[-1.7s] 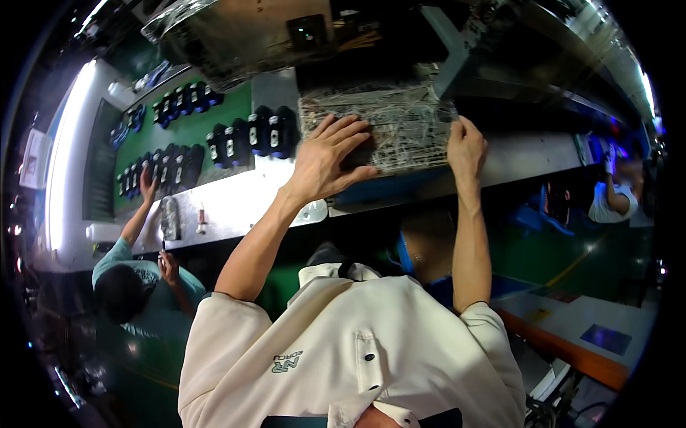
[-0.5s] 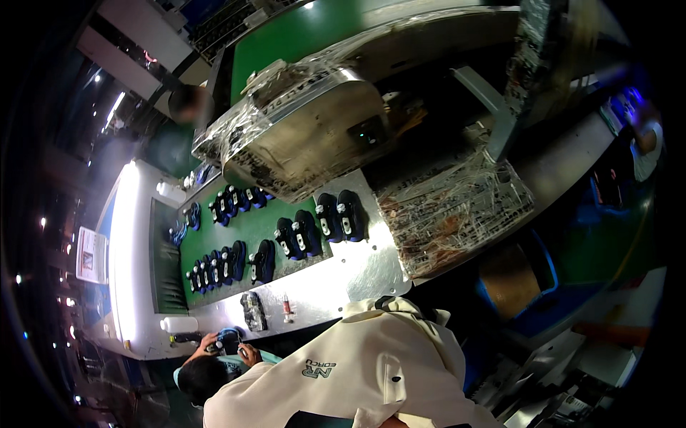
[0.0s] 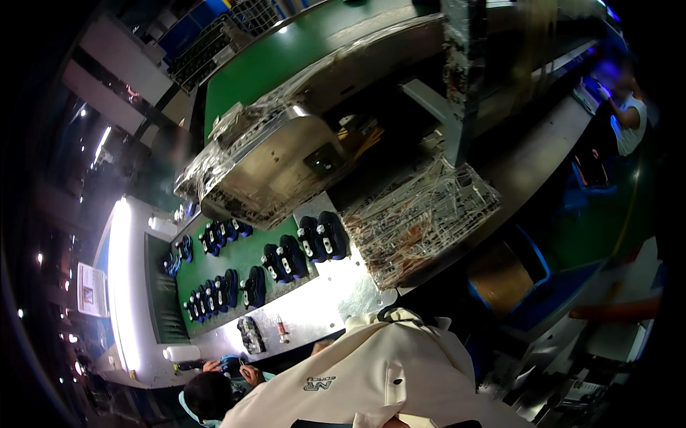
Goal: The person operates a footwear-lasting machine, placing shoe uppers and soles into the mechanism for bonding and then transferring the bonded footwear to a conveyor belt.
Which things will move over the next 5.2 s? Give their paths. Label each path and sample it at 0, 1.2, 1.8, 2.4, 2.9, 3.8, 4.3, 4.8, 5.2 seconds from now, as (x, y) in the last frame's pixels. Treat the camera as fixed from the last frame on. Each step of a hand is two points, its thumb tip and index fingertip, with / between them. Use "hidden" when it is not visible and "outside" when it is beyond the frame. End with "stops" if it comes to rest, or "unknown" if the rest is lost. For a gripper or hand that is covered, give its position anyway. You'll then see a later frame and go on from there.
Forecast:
black and blue flame-patterned shoe: hidden (337, 17) (413, 187) (432, 204) (432, 185) outside hidden (553, 427) outside
black and blue flame-patterned shoe: hidden hidden hidden hidden hidden hidden outside (532, 374) (469, 369)
left hand: (326, 341)/(328, 338) outside (385, 210)/(386, 194) (419, 249)/(404, 206) (409, 240)/(399, 206) outside/(555, 427) outside (511, 381)/(512, 359) (451, 374)/(452, 365)
right hand: (467, 352)/(465, 354) (457, 196)/(462, 189) (437, 243)/(461, 180) (452, 221)/(456, 160) (446, 206)/(462, 171) unknown

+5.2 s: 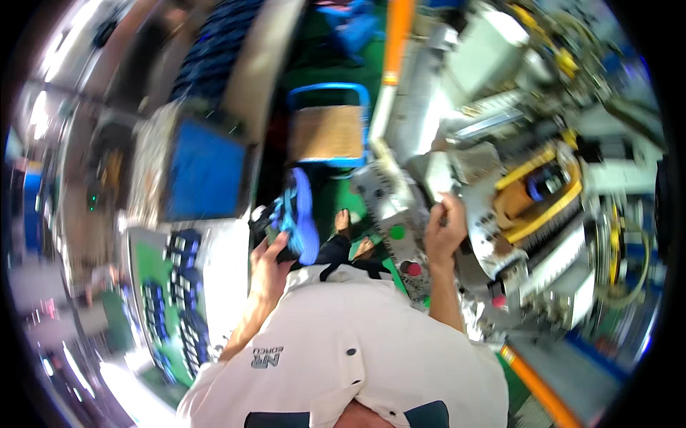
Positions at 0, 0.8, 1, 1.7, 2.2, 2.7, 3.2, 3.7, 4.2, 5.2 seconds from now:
black and blue flame-patterned shoe: (544, 183) (544, 183) (544, 183) (544, 183) (544, 183) (544, 183) (544, 183) (539, 181) (509, 196) (256, 251)
black and blue flame-patterned shoe: (292, 217) (172, 277) (166, 245) hidden hidden (176, 216) stops
gray and turquoise sneaker: (70, 153) (70, 153) (70, 153) (70, 153) (70, 147) (161, 72) (379, 143) (509, 296) (557, 216) hidden
left hand: (282, 236)/(287, 228) (185, 278)/(188, 280) (180, 246)/(182, 247) (211, 206)/(204, 207) (218, 242)/(214, 237) (124, 231)/(146, 184) (340, 203)/(359, 174) (539, 200)/(532, 172) (514, 187)/(511, 190) (243, 266)/(249, 262)
right hand: (448, 203)/(449, 192) (204, 124)/(197, 118) (111, 148)/(105, 148) (49, 189)/(44, 205) (51, 175)/(47, 178) (65, 173)/(60, 146) (369, 208)/(411, 182) (518, 318)/(530, 323) (568, 218)/(573, 232) (396, 192)/(396, 180)

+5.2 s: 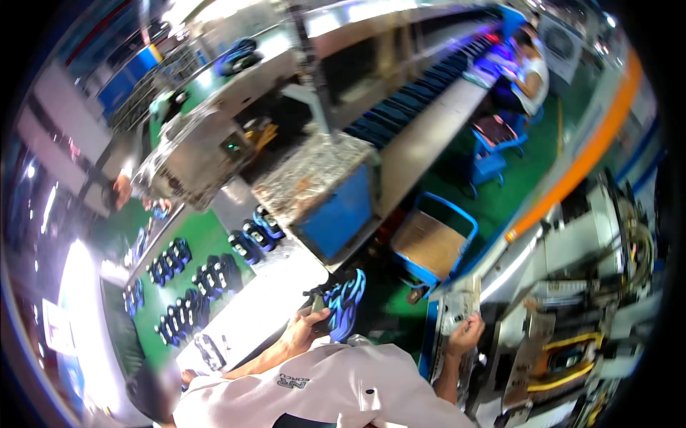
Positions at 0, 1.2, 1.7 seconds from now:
black and blue flame-patterned shoe: (339, 304) (201, 213) hidden
black and blue flame-patterned shoe: (238, 57) (255, 57) (183, 74)
left hand: (327, 310)/(329, 309) (229, 229)/(219, 225) (265, 261)/(283, 237)
right hand: (468, 320)/(474, 311) (262, 42)/(272, 42) (198, 86)/(177, 46)

